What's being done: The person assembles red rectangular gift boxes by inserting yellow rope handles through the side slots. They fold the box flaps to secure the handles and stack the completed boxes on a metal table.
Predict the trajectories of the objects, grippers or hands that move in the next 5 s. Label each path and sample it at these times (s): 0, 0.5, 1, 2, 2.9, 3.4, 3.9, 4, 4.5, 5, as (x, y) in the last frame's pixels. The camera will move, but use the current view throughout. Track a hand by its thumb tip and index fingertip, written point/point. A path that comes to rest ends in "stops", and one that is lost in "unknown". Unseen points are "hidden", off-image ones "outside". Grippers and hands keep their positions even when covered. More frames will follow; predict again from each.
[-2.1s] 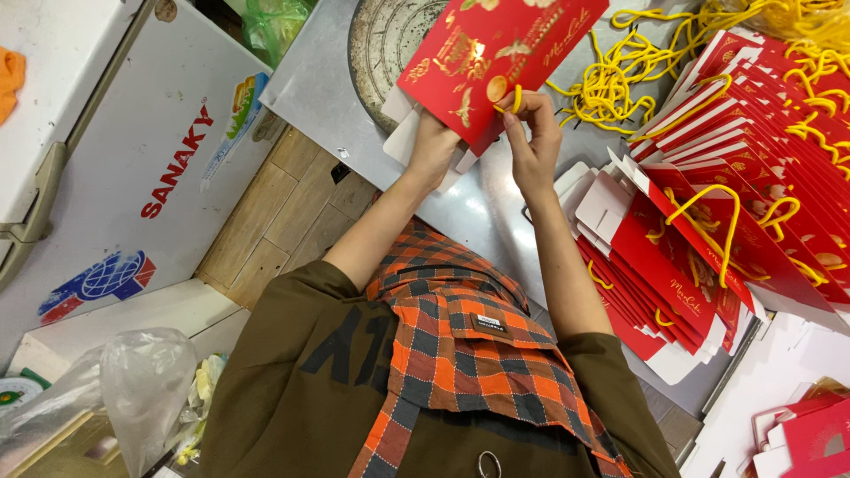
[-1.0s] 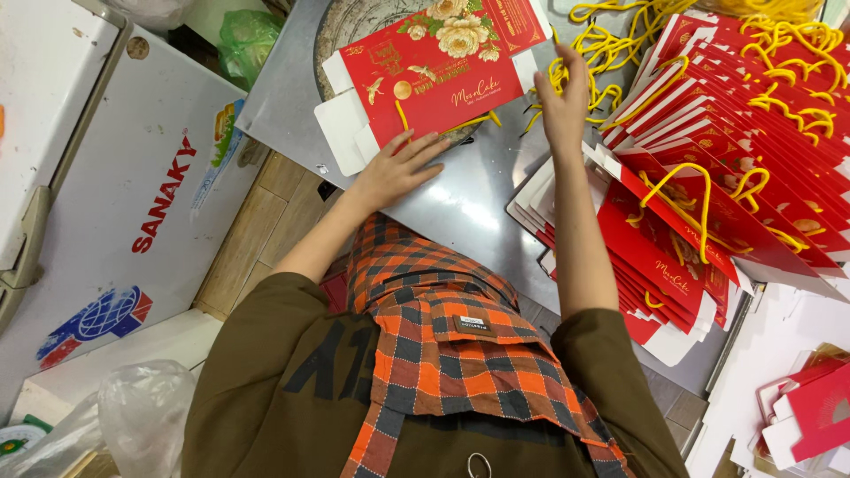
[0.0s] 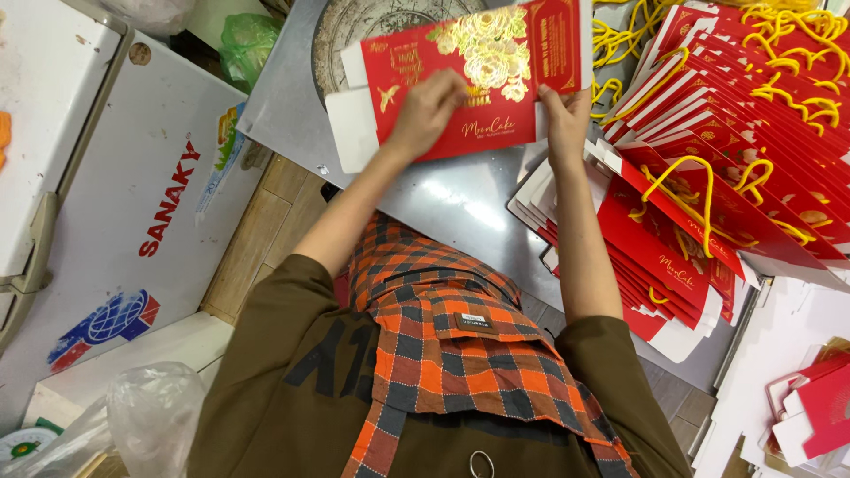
red floral gift box: (462, 80) (455, 104) (442, 102) (441, 109) (440, 112) (429, 115) (426, 115) (427, 116) (452, 111) (634, 247)
yellow rope handle: (445, 101) (435, 104) (411, 116) (414, 130) (411, 133) (402, 132) (403, 122) (404, 122) (428, 114) (618, 232)
left hand: (467, 90)/(462, 94) (465, 114)/(464, 97) (462, 122)/(467, 106) (466, 144)/(456, 122) (463, 142)/(458, 131) (454, 140)/(449, 128) (442, 120)/(441, 119) (447, 122)/(444, 119) (401, 133)/(427, 117) (611, 241)/(624, 236)
right hand: (544, 88)/(557, 69) (518, 124)/(515, 103) (501, 143)/(493, 124) (491, 143)/(491, 137) (484, 137)/(492, 128) (481, 153)/(480, 139) (487, 147)/(483, 137) (489, 144)/(481, 136) (529, 127)/(523, 118) outside

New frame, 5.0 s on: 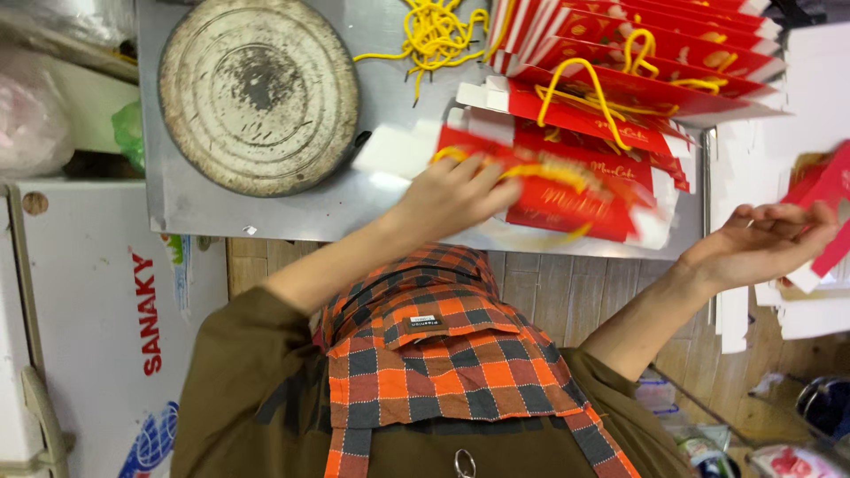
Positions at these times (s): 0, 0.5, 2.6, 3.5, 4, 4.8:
red floral gift box: (518, 183) (581, 131) hidden hidden hidden hidden
red floral gift box: hidden hidden (201, 61) (281, 35) (291, 43) (308, 61)
yellow rope handle: (511, 169) (577, 93) hidden hidden hidden hidden
yellow rope handle: hidden hidden hidden (399, 23) (428, 92) (441, 128)
left hand: (497, 187)/(503, 178) (537, 177)/(600, 168) (257, 145)/(257, 128) (310, 106)/(316, 80) (342, 129)/(333, 85) (354, 109)/(352, 94)
right hand: (829, 230)/(809, 198) (606, 220)/(600, 233) outside (396, 36)/(408, 25) (420, 94)/(411, 95) (426, 100)/(427, 56)

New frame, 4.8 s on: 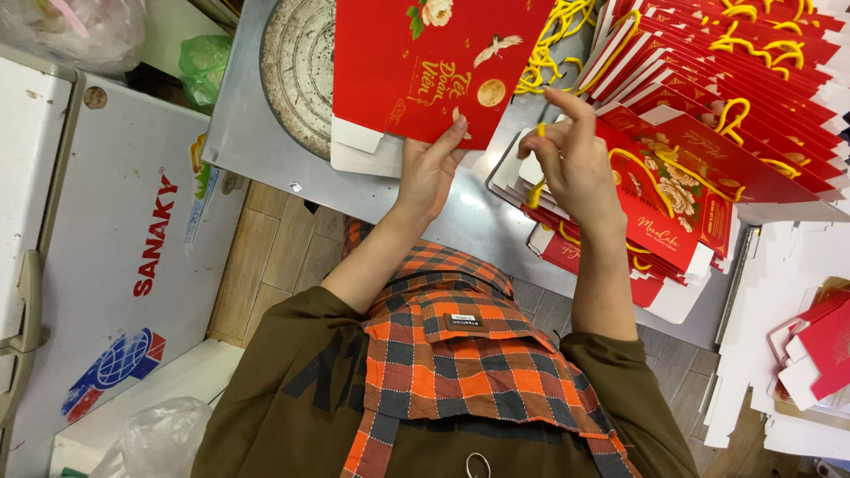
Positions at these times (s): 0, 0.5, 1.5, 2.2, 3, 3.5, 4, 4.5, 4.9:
red floral gift box: (436, 66) (451, 69) (489, 70) (487, 75) (458, 75) (415, 85) (382, 72) (382, 72) (379, 79)
yellow rope handle: (539, 166) (548, 125) (512, 160) (528, 147) (500, 150) (490, 150) (450, 134) (396, 153) (397, 169)
left hand: (460, 122)/(462, 108) (474, 139)/(484, 117) (498, 147)/(498, 128) (503, 158)/(500, 136) (466, 151)/(468, 129) (389, 143)/(385, 123) (403, 150)/(368, 108) (402, 120)/(402, 119) (396, 123)/(400, 110)
right hand: (533, 136)/(553, 100) (534, 111)/(534, 105) (524, 134)/(526, 146) (540, 129)/(545, 136) (509, 147)/(508, 147) (577, 151)/(571, 139) (516, 149)/(516, 136) (520, 84)/(528, 75) (497, 72)/(496, 64)

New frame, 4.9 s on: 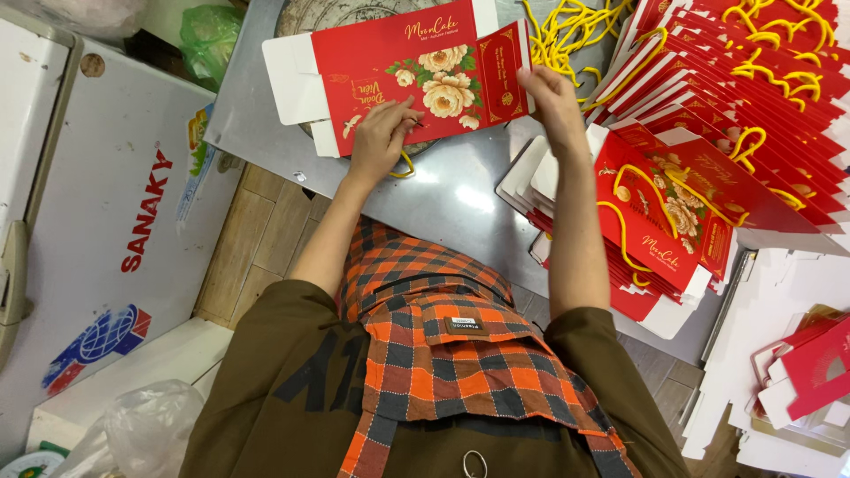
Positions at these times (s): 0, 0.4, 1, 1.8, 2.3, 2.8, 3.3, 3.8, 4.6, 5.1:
red floral gift box: (405, 77) (408, 83) (410, 107) (450, 80) (474, 88) (483, 97) (482, 104) (519, 100) (509, 98) (472, 107)
yellow rope handle: (406, 166) (398, 168) (394, 166) (372, 85) (384, 72) (390, 62) (395, 56) (396, 71) (426, 86) (385, 83)
left hand: (410, 119)/(416, 106) (413, 124)/(417, 116) (421, 124)/(419, 123) (427, 133)/(423, 136) (440, 125)/(439, 123) (431, 133)/(429, 119) (420, 118)/(417, 103) (439, 124)/(433, 109) (395, 76)/(407, 86) (401, 70)/(399, 47)
right hand: (518, 77)/(517, 68) (537, 78)/(497, 77) (572, 122)/(503, 100) (529, 123)/(494, 103) (509, 111)/(479, 95) (483, 126)/(455, 115) (463, 132)/(438, 118) (480, 130)/(459, 114) (475, 139)/(461, 121) (430, 214)/(419, 201)

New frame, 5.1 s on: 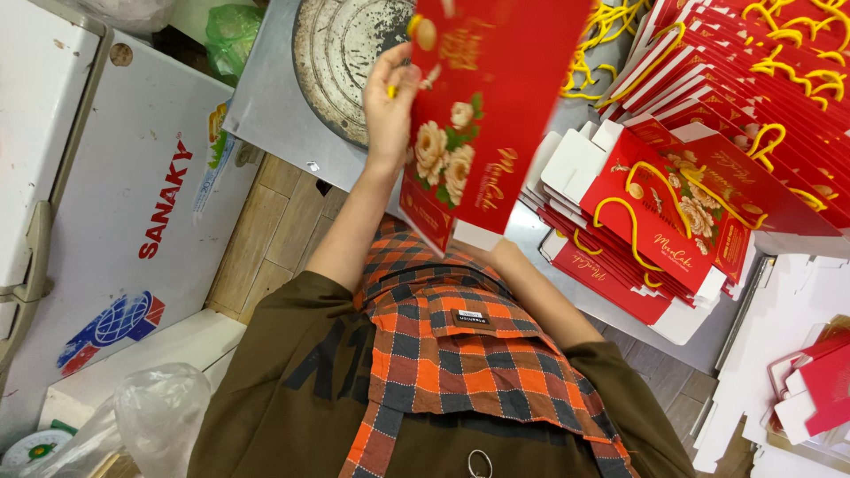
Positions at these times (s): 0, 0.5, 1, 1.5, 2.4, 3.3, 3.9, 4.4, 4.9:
red floral gift box: (481, 100) (440, 88) (518, 66) (511, 75) (441, 71) (479, 70) (487, 67) (484, 101) (419, 103)
yellow rope handle: (396, 80) (347, 58) (591, 83) (591, 96) (516, 70) (491, 39) (476, 21) (474, 48) hidden
yellow rope handle: hidden hidden hidden hidden (548, 65) (531, 91) (491, 107) (481, 123) (491, 104)
left hand: (412, 66)/(410, 45) (390, 70)/(377, 71) (377, 94)/(373, 81) (413, 117)/(435, 100) (349, 115)/(391, 90) (435, 114)/(439, 92) (466, 122)/(445, 97) (433, 101)/(449, 100) (326, 95)/(328, 90)
right hand: (437, 211)/(427, 198) (581, 97)/(509, 88) (529, 98)/(548, 72) (515, 105)/(546, 74) (531, 97)/(532, 85) (480, 90)/(496, 84) (475, 114)/(487, 105) (481, 116)/(490, 124) (574, 112)/(575, 108)

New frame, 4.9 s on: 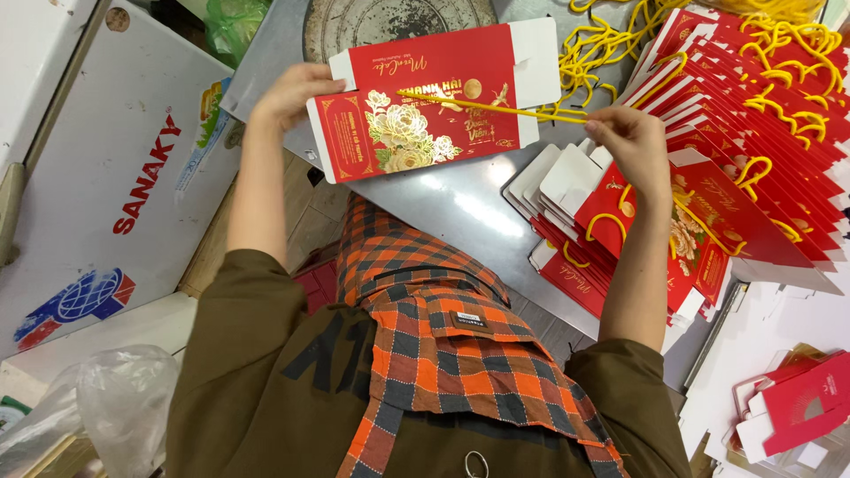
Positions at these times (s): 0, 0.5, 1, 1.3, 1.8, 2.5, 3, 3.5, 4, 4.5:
red floral gift box: (432, 101) (446, 103) (433, 114) (432, 114) (432, 111) (437, 110) (434, 114) (441, 154) (439, 152) (468, 153)
yellow rope handle: hidden hidden hidden hidden hidden hidden hidden (448, 84) (445, 80) (464, 76)
yellow rope handle: (505, 109) (471, 113) (446, 133) (446, 133) (434, 117) (435, 131) (426, 154) (439, 181) (445, 177) (465, 164)
left hand: (340, 83)/(341, 78) (498, 129)/(492, 112) (472, 95)/(462, 94) (466, 97)/(459, 90) (466, 103)/(464, 93) (464, 105)/(465, 96) (468, 111)/(464, 101) (471, 152)/(470, 106) (469, 129)/(461, 124) (478, 137)/(461, 99)
right hand: (585, 125)/(586, 121) (504, 107)/(519, 104) (502, 90)/(515, 80) (492, 95)/(500, 92) (490, 99)/(497, 89) (491, 99)/(499, 87) (511, 119)/(505, 107) (479, 143)/(481, 116) (489, 133)/(497, 106) (528, 139)/(527, 109)

